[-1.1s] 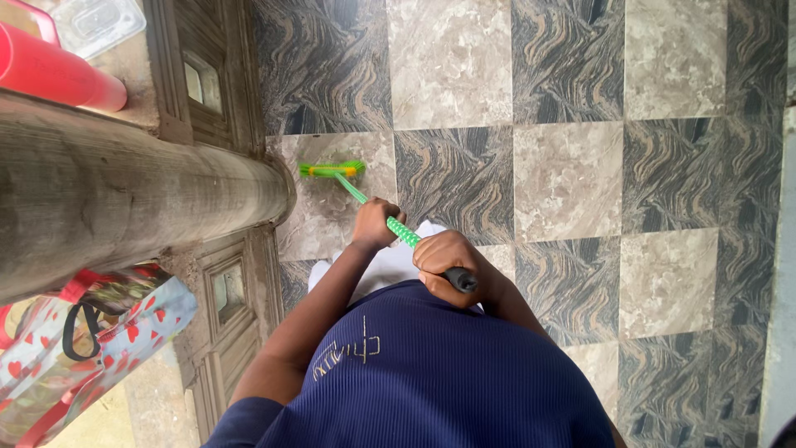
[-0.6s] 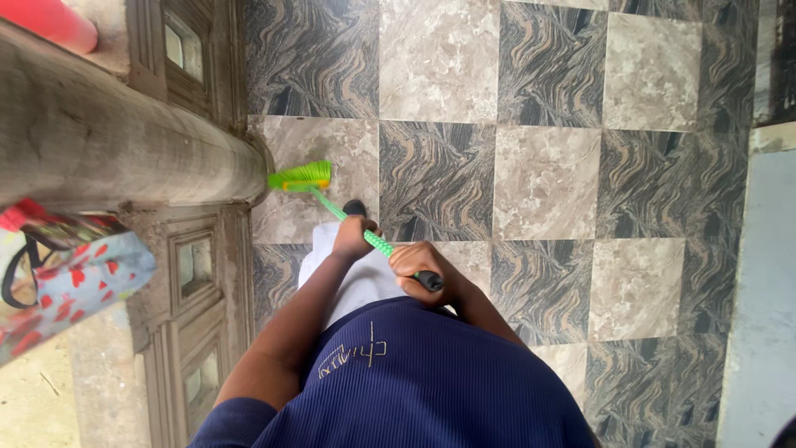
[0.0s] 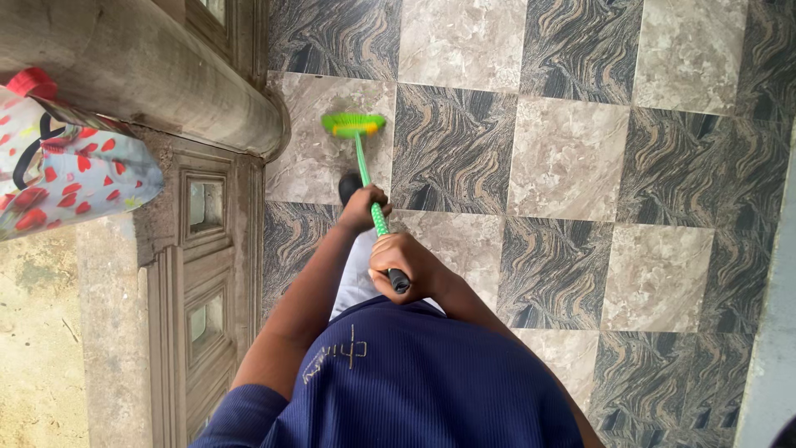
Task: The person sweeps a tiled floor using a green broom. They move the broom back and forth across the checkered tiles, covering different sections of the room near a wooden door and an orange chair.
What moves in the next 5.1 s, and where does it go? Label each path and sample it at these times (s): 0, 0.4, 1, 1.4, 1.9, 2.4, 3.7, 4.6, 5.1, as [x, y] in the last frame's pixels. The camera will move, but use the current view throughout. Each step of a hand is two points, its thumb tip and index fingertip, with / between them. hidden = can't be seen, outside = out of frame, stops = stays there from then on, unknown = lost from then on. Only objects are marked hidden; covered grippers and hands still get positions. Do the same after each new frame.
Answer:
green broom: [371, 195] [375, 220] [290, 220] [231, 154] [216, 162] [274, 156] [435, 179] [461, 172] [458, 193]
left hand: [392, 208]/[384, 207] [401, 222]/[392, 225] [326, 233]/[323, 229] [278, 170]/[271, 175] [262, 193]/[260, 189] [301, 183]/[291, 180] [429, 201]/[419, 200] [451, 202]/[445, 190] [442, 226]/[432, 217]
right hand: [381, 278]/[396, 275] [403, 278]/[431, 283] [298, 251]/[329, 249] [198, 196]/[232, 207] [159, 164]/[177, 171] [256, 182]/[267, 177] [474, 215]/[484, 231] [482, 211]/[493, 223] [500, 218]/[514, 235]

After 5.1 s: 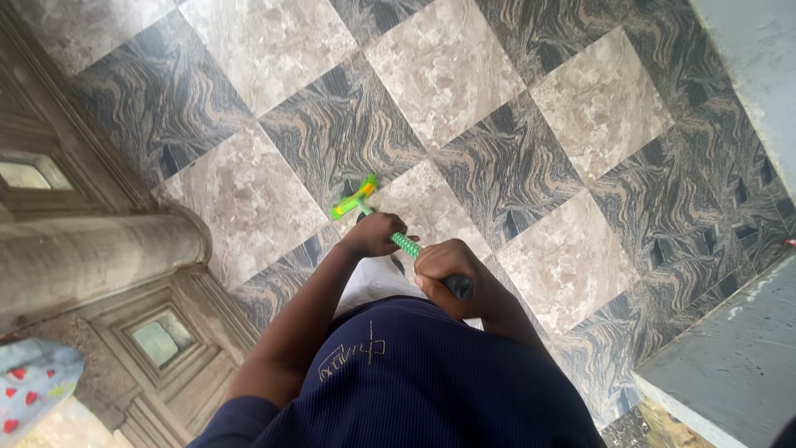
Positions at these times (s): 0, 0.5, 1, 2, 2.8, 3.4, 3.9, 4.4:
green broom: [389, 231] [354, 182] [377, 158] [410, 99] [454, 105] [486, 96] [511, 124] [471, 99]
left hand: [410, 243]/[396, 239] [379, 192]/[369, 198] [404, 176]/[396, 182] [423, 127]/[408, 115] [459, 128]/[445, 126] [484, 121]/[474, 125] [504, 159]/[500, 158] [470, 130]/[466, 129]
right hand: [423, 283]/[450, 287] [379, 219]/[385, 216] [424, 185]/[424, 189] [457, 119]/[464, 124] [519, 121]/[543, 130] [578, 129]/[598, 133] [613, 116]/[630, 114] [549, 116]/[574, 125]

